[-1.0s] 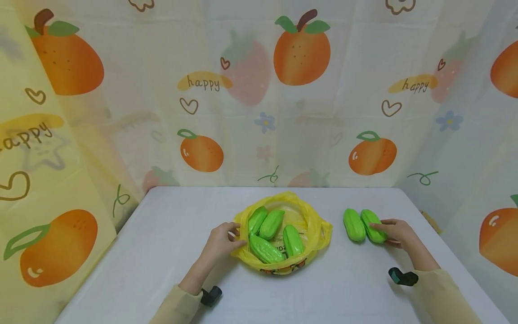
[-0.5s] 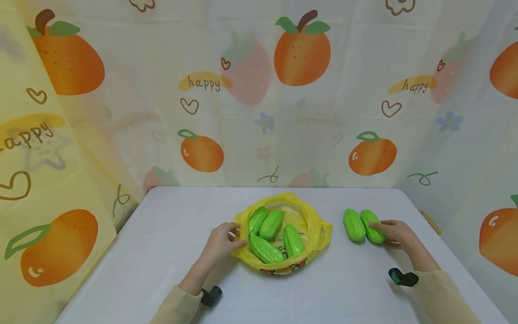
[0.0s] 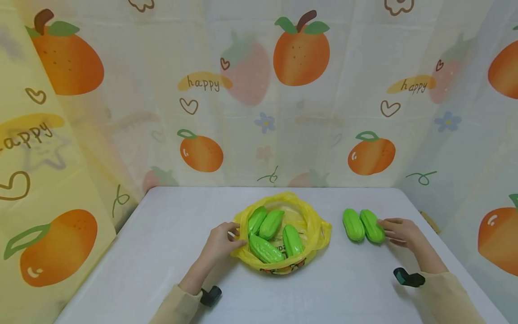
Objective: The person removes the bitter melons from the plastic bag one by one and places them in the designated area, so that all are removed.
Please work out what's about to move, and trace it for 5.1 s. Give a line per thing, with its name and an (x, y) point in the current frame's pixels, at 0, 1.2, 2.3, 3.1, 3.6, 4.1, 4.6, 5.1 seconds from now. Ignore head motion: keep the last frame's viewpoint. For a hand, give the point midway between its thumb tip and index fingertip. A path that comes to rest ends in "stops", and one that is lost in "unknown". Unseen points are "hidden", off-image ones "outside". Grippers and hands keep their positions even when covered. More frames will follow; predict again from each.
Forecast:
right hand: (376, 220) (350, 206) (308, 212) (294, 230) (292, 238) (290, 242) stops

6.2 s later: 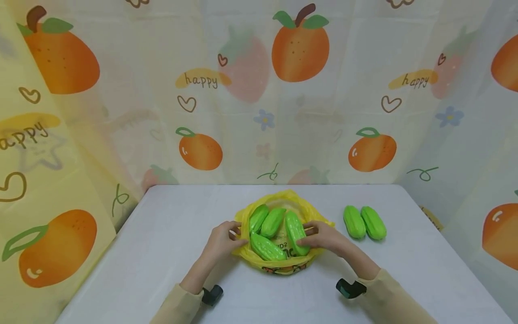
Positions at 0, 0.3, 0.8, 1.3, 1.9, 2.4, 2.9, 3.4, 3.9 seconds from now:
green bitter melon: (296, 233) (302, 230) (312, 223) (324, 219) (340, 216) (353, 214) (364, 213) (376, 213) (386, 213)
right hand: (295, 234) (300, 229) (311, 223) (322, 220) (338, 216) (351, 214) (363, 214) (375, 214) (383, 213)

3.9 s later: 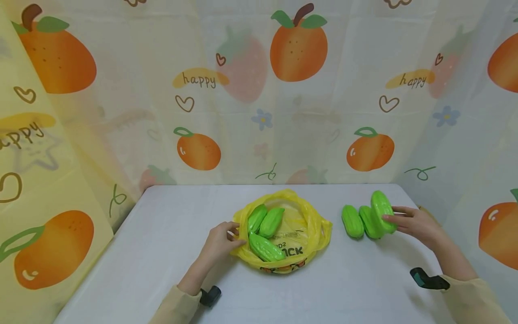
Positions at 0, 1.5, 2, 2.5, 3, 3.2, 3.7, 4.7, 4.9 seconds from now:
green bitter melon: (384, 212) (394, 222) stops
right hand: (381, 213) (393, 222) (390, 221) (389, 221) (389, 221) (389, 221) (394, 221) (380, 216) (362, 216)

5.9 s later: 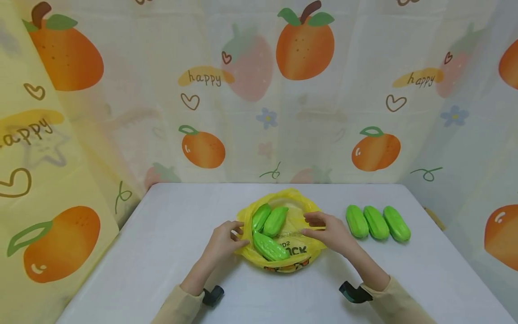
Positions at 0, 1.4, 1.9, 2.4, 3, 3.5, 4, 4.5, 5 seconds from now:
large pointed green bitter melon: (270, 248) (270, 246) (270, 247) (274, 248) (283, 237) (297, 228) (306, 225) (315, 226) (324, 230)
right hand: (297, 222) (268, 248) (268, 250) (272, 251) (281, 240) (293, 232) (303, 228) (311, 230) (321, 234)

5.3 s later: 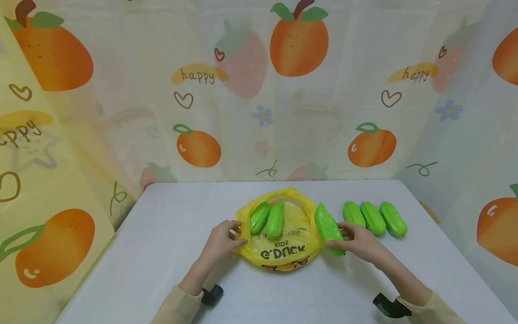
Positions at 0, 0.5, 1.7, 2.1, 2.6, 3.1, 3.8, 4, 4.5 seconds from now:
large pointed green bitter melon: (329, 229) (344, 238) (361, 258) (367, 259) (368, 258) (369, 259) (369, 254) stops
right hand: (326, 233) (341, 240) (357, 258) (362, 259) (363, 260) (364, 258) (368, 250) (371, 240) (358, 221)

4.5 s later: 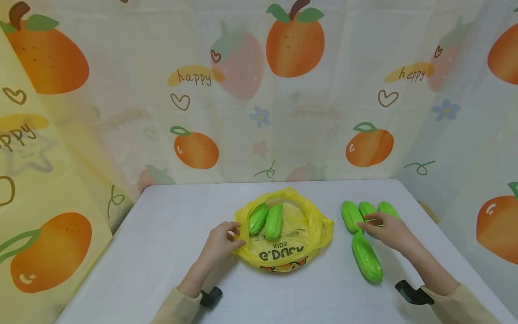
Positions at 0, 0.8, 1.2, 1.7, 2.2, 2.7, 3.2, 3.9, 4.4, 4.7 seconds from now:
green bitter melon: (274, 222) (274, 222) (274, 222) (274, 222) (274, 222) (273, 223) (272, 224) (273, 225) (279, 220) (283, 215)
right hand: (356, 221) (313, 207) (298, 209) (283, 208) (274, 208) (272, 214) (267, 219) (269, 223) (271, 216) (279, 209)

